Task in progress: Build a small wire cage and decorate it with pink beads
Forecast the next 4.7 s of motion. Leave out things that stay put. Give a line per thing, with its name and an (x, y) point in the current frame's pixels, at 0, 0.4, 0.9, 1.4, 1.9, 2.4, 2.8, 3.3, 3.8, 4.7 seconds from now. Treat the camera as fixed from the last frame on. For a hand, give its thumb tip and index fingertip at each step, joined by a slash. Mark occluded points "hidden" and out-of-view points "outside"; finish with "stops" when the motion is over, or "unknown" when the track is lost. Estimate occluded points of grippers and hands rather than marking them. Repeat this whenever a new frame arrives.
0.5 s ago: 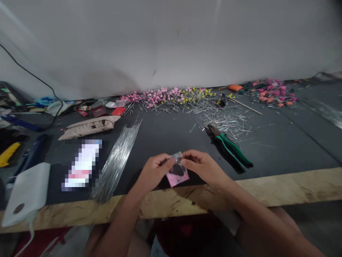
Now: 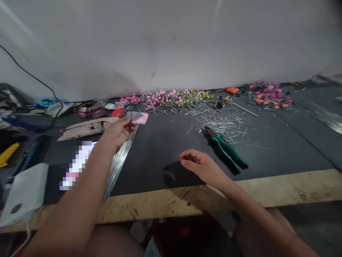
small clear bag of pink beads: (138, 118) (132, 114) stops
green and black pliers: (223, 148) (223, 148) (223, 148) (222, 144) (220, 140) (199, 166) (197, 162) (191, 162) (188, 163) (188, 163)
single thin silver wire: hidden hidden hidden hidden (155, 161) (164, 137) (159, 141) (155, 147) (152, 148) (152, 148)
left hand: (133, 120)/(133, 121) (131, 139)/(128, 138) (118, 157)/(115, 154) unknown
right hand: (182, 161)/(179, 159) (193, 158)/(189, 156) (229, 152)/(228, 146) (220, 155)/(220, 146) (222, 149)/(217, 141) (208, 180)/(196, 169) (201, 174)/(192, 164) (193, 174)/(189, 167) (188, 177)/(185, 172) (187, 175)/(182, 169)

